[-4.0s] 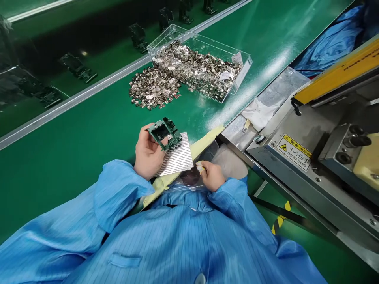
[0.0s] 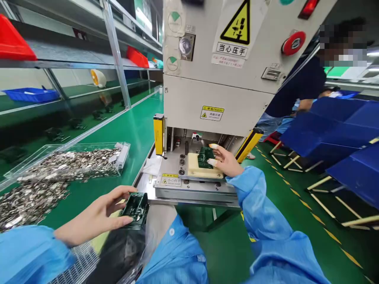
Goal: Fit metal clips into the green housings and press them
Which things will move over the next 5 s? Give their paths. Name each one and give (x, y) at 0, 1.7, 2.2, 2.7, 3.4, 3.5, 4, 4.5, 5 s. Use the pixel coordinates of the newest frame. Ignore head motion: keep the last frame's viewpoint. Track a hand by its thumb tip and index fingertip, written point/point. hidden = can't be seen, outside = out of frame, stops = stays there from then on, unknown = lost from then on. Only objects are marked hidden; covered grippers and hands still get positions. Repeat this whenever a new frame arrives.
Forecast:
green plastic housing: (136, 208) (18, 233) outside outside stops
green plastic housing: outside outside outside outside outside outside outside (31, 232) (29, 245)
left hand: (132, 212)/(139, 190) outside/(10, 215) outside outside outside outside outside (27, 240)/(26, 224) (39, 244)/(1, 245)

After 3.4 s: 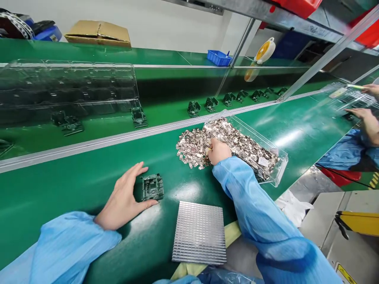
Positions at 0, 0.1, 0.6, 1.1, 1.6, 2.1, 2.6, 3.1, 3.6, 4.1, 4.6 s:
green plastic housing: (152, 187) (152, 184) (149, 186) (258, 253) (246, 252) (236, 252) (232, 247) (234, 249) (235, 255) (236, 261) (235, 261)
left hand: (156, 197)/(145, 163) (156, 196)/(149, 164) (161, 192)/(151, 171) (248, 242)/(226, 198) (235, 237)/(215, 204) (221, 243)/(216, 213) (223, 247)/(221, 222) (221, 241)/(219, 221) (219, 241)/(218, 219) (218, 240)/(218, 221) (214, 242)/(217, 222)
right hand: (209, 150)/(207, 146) (210, 150)/(207, 146) (218, 159)/(219, 160) (247, 247)/(244, 259) (231, 245)/(229, 245) (233, 249)/(232, 247) (226, 245)/(224, 241) (222, 242)/(222, 243) (223, 243)/(230, 235) (225, 247)/(222, 245) (222, 243)/(227, 240)

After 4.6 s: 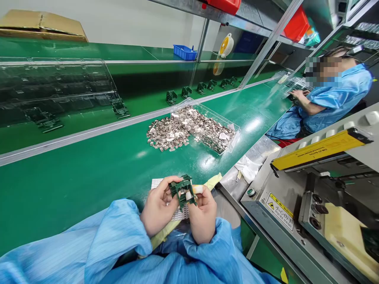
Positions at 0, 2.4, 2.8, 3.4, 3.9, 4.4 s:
green plastic housing: (183, 191) hidden (191, 187) (189, 180) (185, 175) (183, 174)

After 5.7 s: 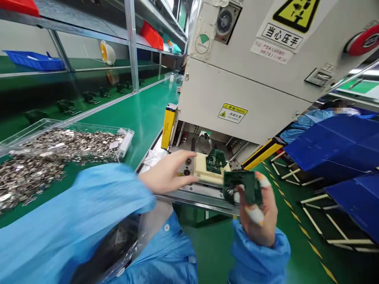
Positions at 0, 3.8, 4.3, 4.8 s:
left hand: (196, 181)/(198, 157) outside outside outside
right hand: (244, 200)/(248, 175) (111, 176)/(105, 171) (74, 174)/(63, 175) (105, 187)/(90, 191)

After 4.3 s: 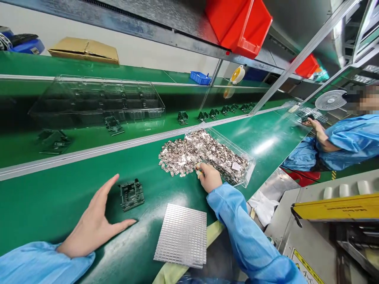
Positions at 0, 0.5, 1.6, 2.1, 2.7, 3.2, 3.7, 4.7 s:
green plastic housing: (131, 194) (127, 189) (199, 221) (200, 226) (197, 228) (195, 229) (197, 243) (197, 219)
left hand: (133, 209)/(118, 174) (134, 202)/(124, 184) (200, 236)/(196, 208) (199, 236)/(200, 214) (194, 230)/(197, 216) (193, 229)/(195, 216) (197, 248)/(199, 230) (198, 226)/(198, 209)
right hand: (201, 173)/(197, 170) (217, 205)/(208, 199) (222, 236)/(221, 233) (204, 237)/(212, 224) (201, 234)/(209, 223) (197, 232)/(208, 219) (201, 248)/(211, 237) (203, 264)/(198, 274)

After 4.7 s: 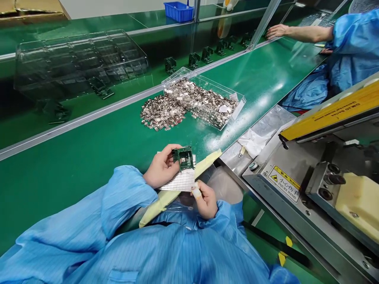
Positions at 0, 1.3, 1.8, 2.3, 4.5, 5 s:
green plastic housing: hidden hidden hidden outside (142, 51) (146, 70)
green plastic housing: (183, 158) (185, 166) (188, 168) (231, 214) hidden hidden
left hand: (184, 163)/(183, 150) (182, 168)/(183, 156) (182, 170)/(185, 160) (219, 208)/(231, 182) (156, 67)/(146, 50) (141, 79)/(130, 69)
right hand: (192, 188)/(191, 196) (195, 174)/(192, 172) (185, 170)/(189, 163) (240, 257)/(252, 198) unknown

